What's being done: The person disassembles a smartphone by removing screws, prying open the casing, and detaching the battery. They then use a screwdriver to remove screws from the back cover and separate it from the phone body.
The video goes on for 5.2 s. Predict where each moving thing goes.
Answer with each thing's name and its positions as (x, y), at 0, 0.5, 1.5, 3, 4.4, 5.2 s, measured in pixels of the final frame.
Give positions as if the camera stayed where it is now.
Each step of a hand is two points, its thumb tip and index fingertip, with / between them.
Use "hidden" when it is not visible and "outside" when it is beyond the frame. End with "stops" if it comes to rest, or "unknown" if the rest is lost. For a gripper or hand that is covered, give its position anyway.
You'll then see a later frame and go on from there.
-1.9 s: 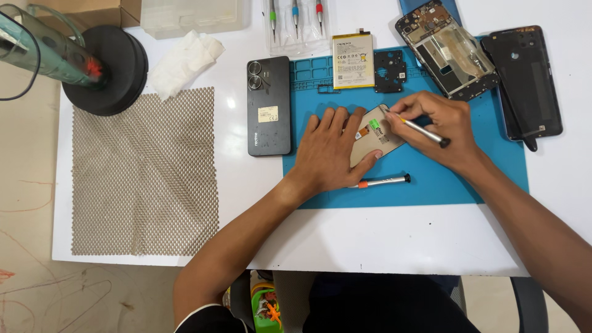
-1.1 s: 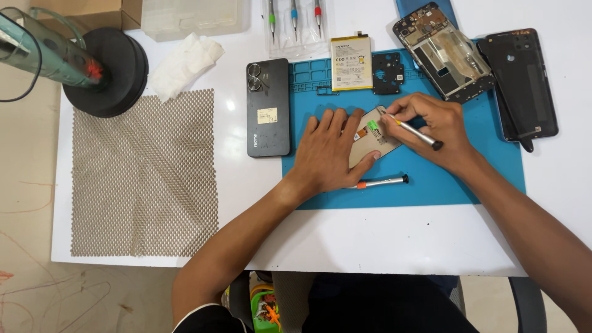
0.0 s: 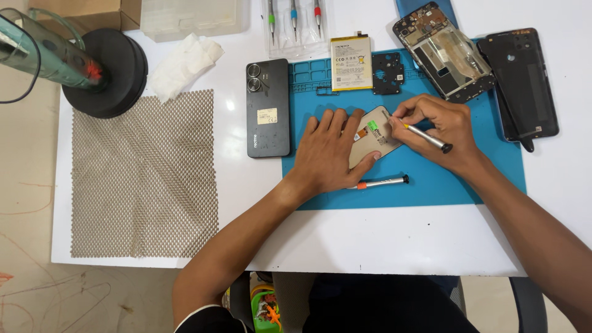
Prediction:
phone display panel with beige back and green sticker: (354, 146) (355, 146) (354, 146) (356, 141) (349, 127) (349, 127)
silver screwdriver with yellow band: (422, 133) (423, 131) (425, 134) (438, 91) (417, 89) (412, 91)
left hand: (375, 157)/(359, 113) (375, 157)/(359, 113) (375, 157)/(359, 113) (377, 166)/(359, 118) (367, 147)/(359, 118) (368, 147)/(357, 115)
right hand: (389, 123)/(403, 125) (392, 123)/(406, 125) (394, 122)/(406, 125) (420, 101)/(430, 88) (411, 101)/(410, 81) (408, 104)/(404, 92)

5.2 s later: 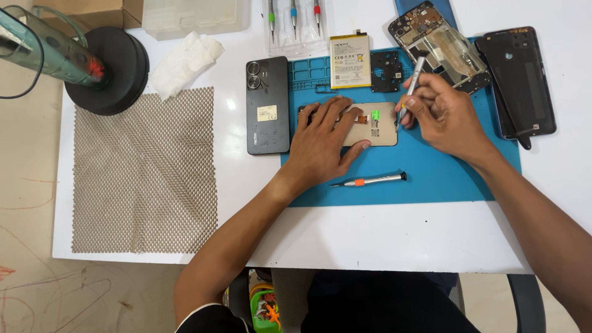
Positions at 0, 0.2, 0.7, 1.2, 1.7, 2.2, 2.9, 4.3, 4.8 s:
silver screwdriver with yellow band: (411, 89) (410, 89) (412, 89) (415, 86) (413, 87) (410, 95) (397, 94) (421, 104) (415, 112)
right hand: (407, 102)/(403, 89) (406, 101)/(403, 90) (405, 101)/(404, 88) (407, 100)/(407, 91) (407, 102)/(407, 91) (406, 107)/(405, 95) (389, 105)/(393, 96) (412, 117)/(413, 103) (408, 125)/(411, 109)

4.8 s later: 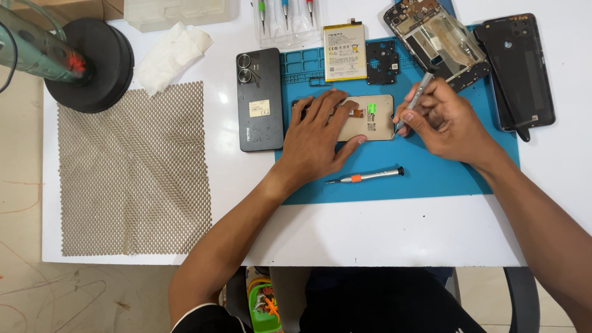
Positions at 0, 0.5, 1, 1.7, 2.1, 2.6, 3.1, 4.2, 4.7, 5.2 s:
silver screwdriver with yellow band: (413, 103) (425, 96) (421, 96) (428, 89) (429, 88) (428, 88) (427, 91) (426, 94) (423, 103) (422, 107)
right hand: (406, 116)/(409, 100) (415, 109)/(419, 93) (412, 109)/(415, 93) (414, 99)/(422, 85) (415, 99)/(422, 85) (414, 99)/(420, 88) (413, 103)/(419, 91) (412, 106)/(417, 94) (411, 110)/(419, 100) (410, 115)/(415, 105)

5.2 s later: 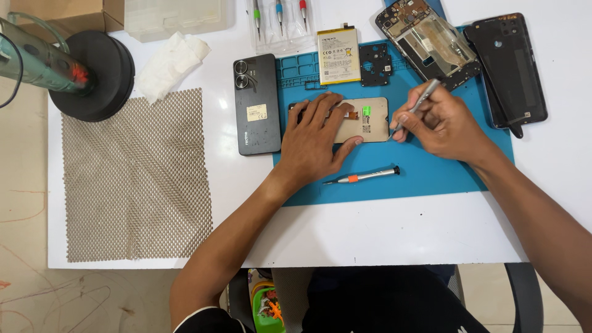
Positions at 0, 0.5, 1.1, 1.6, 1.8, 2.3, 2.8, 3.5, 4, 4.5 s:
phone display panel with beige back and green sticker: (339, 122) (339, 122) (340, 121) (339, 121) (339, 121) (340, 122) (340, 120) (340, 122) (345, 130) (347, 108)
silver screwdriver with yellow band: (415, 107) (416, 108) (435, 82) (431, 82) (431, 81) (429, 77) (430, 77) (435, 78) (444, 90) (472, 70)
left hand: (360, 141)/(347, 111) (360, 141)/(348, 112) (359, 140)/(347, 112) (359, 141)/(347, 111) (360, 141)/(349, 112) (360, 141)/(348, 111) (361, 141)/(349, 111) (361, 142)/(349, 111) (356, 156)/(356, 105) (363, 127)/(344, 87)
right hand: (404, 116)/(408, 105) (404, 115)/(410, 106) (417, 86)/(428, 76) (413, 86)/(425, 77) (413, 85)/(425, 76) (412, 79)/(426, 71) (412, 78)/(428, 70) (413, 79)/(428, 72) (426, 87)/(438, 82) (457, 65)/(471, 61)

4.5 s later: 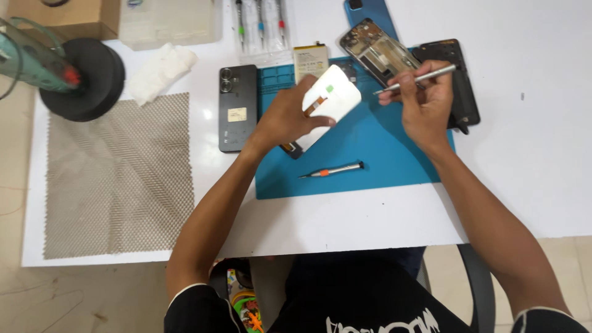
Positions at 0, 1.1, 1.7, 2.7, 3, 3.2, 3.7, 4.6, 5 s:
phone display panel with beige back and green sticker: (319, 110) (319, 120) (327, 125) (331, 121) stops
silver screwdriver with yellow band: (418, 79) (389, 118) (396, 124) (399, 120) (402, 124) (401, 122) (400, 125) (380, 138) (371, 144)
left hand: (333, 126)/(317, 92) (329, 119)/(322, 86) (349, 135)/(334, 100) (349, 130)/(336, 97) (351, 126)/(334, 97) (351, 119)/(335, 95) (351, 120)/(345, 99) stops
right hand: (406, 74)/(417, 72) (367, 114)/(380, 110) (372, 120)/(387, 116) (378, 117)/(389, 111) (380, 118)/(394, 117) (380, 117)/(394, 117) (380, 119)/(394, 119) (363, 135)/(376, 131) (357, 141)/(365, 137)

